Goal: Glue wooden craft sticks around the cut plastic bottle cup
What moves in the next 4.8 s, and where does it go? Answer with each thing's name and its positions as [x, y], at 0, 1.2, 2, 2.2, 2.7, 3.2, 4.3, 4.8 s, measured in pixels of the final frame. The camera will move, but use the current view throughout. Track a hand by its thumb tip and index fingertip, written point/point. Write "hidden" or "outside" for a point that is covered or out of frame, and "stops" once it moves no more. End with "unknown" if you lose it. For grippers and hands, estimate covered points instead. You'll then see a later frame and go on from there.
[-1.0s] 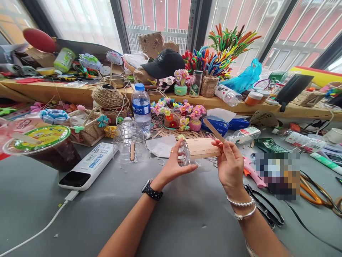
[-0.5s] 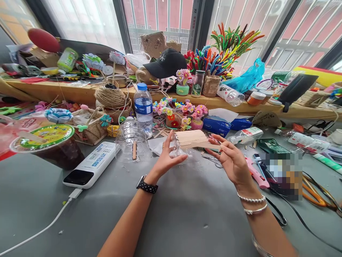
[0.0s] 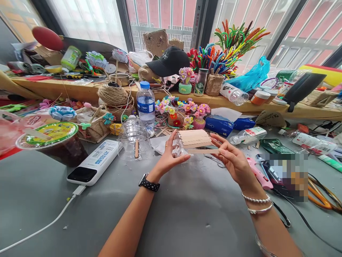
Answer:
right hand: [221, 150]/[222, 157] [218, 150]/[218, 157] [217, 150]/[217, 157] [216, 151]/[217, 157] [215, 151]/[216, 157] [215, 151]/[215, 157] [215, 150]/[215, 156] [215, 149]/[213, 154]

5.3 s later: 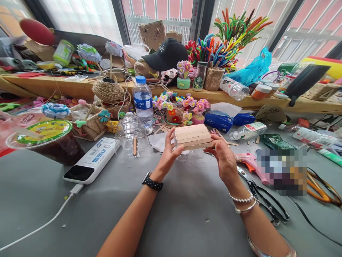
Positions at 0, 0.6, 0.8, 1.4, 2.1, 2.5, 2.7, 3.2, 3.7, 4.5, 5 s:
cut plastic bottle cup with craft sticks: [192, 139] [193, 141] [193, 141] [194, 142] [197, 141] stops
wooden craft stick: [196, 146] [197, 150] [197, 150] [197, 151] [200, 150] [200, 150] [200, 150] [200, 150] [201, 149] [208, 149] [207, 149]
left hand: [182, 145]/[174, 128] [184, 149]/[175, 128] [185, 150]/[176, 128] [186, 151]/[177, 129] [185, 153]/[179, 128] [185, 155]/[179, 127] [186, 154]/[178, 127] [184, 152]/[178, 127] [186, 152]/[178, 127] [201, 165]/[182, 132] [202, 167]/[182, 132]
right hand: [218, 143]/[208, 148] [215, 145]/[211, 150] [214, 146]/[211, 150] [214, 146]/[212, 151] [218, 144]/[216, 149] [218, 145]/[216, 149] [218, 144]/[215, 149] [216, 145]/[215, 150] [217, 144]/[213, 141] [215, 147]/[222, 128] [223, 146]/[220, 131]

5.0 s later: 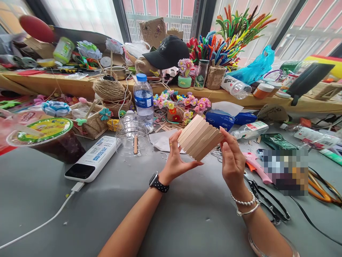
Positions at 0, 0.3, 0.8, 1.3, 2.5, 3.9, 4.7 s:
left hand: [204, 166]/[183, 131] [203, 165]/[183, 131] [198, 158]/[182, 130] [200, 163]/[186, 132] [200, 164]/[186, 133] [197, 158]/[182, 129] [196, 161]/[182, 128]
right hand: [225, 145]/[222, 130] [224, 146]/[221, 129] [219, 144]/[219, 129] [216, 144]/[213, 148] [215, 144]/[213, 150] [208, 149]/[205, 144] [212, 147]/[206, 143]

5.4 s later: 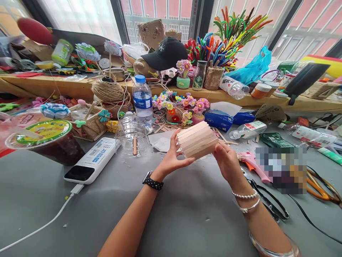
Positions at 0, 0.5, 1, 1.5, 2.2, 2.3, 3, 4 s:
cut plastic bottle cup with craft sticks: [197, 141] [193, 141] [196, 152] [197, 154] [197, 152] [197, 153] [196, 149] [193, 148]
left hand: [194, 159]/[180, 129] [168, 137]/[192, 138] [176, 137]/[203, 154] [179, 138]/[203, 160] [178, 138]/[194, 153] [178, 138]/[194, 153] [178, 147]/[186, 135] [172, 136]/[186, 142]
right hand: [217, 144]/[207, 140] [222, 140]/[220, 151] [227, 146]/[198, 143] [227, 143]/[196, 143] [212, 144]/[210, 139] [211, 145]/[210, 141] [209, 144]/[210, 141] [212, 143]/[211, 149]

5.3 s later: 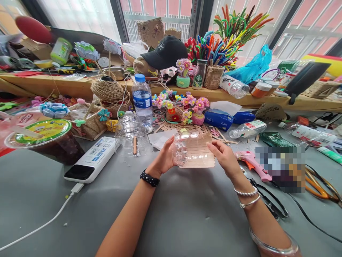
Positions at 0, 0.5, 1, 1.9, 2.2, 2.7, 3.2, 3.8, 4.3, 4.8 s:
cut plastic bottle cup with craft sticks: [194, 150] [198, 158] [197, 159] [196, 158] [196, 158] [197, 159] [197, 162] [199, 162] [197, 156] [197, 152]
left hand: [173, 136]/[188, 139] [180, 140]/[191, 139] [181, 141]/[192, 140] [180, 139]/[190, 143] [180, 139]/[192, 145] [181, 140]/[194, 145] [183, 142]/[193, 141] [183, 147]/[191, 139] [184, 150]/[188, 132] [180, 147]/[185, 131]
right hand: [208, 144]/[207, 146] [208, 146]/[205, 144] [206, 146]/[204, 144] [206, 146]/[205, 146] [206, 146]/[206, 148] [205, 146]/[207, 148] [206, 147]/[208, 147] [207, 146]/[207, 145] [204, 149]/[204, 150] [202, 150]/[202, 147]

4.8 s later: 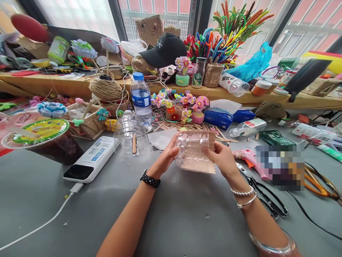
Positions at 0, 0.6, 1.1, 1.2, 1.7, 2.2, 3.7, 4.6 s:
cut plastic bottle cup with craft sticks: [196, 151] [197, 150] [192, 137] [192, 138] [172, 130] [163, 128] [178, 140] [187, 132]
wooden craft stick: hidden hidden hidden hidden hidden [215, 142] [206, 123] [206, 123]
left hand: [179, 146]/[184, 130] [179, 139]/[190, 135] [171, 133]/[179, 129] [174, 135]/[177, 129] [156, 131]/[169, 131] [145, 131]/[162, 128] [154, 132]/[169, 129] [170, 136]/[186, 135]
right hand: [202, 149]/[202, 145] [203, 147]/[202, 146] [216, 144]/[199, 131] [217, 142]/[201, 127] [209, 143]/[217, 127] [211, 138]/[209, 138] [204, 122]/[202, 125] [206, 121]/[204, 124]

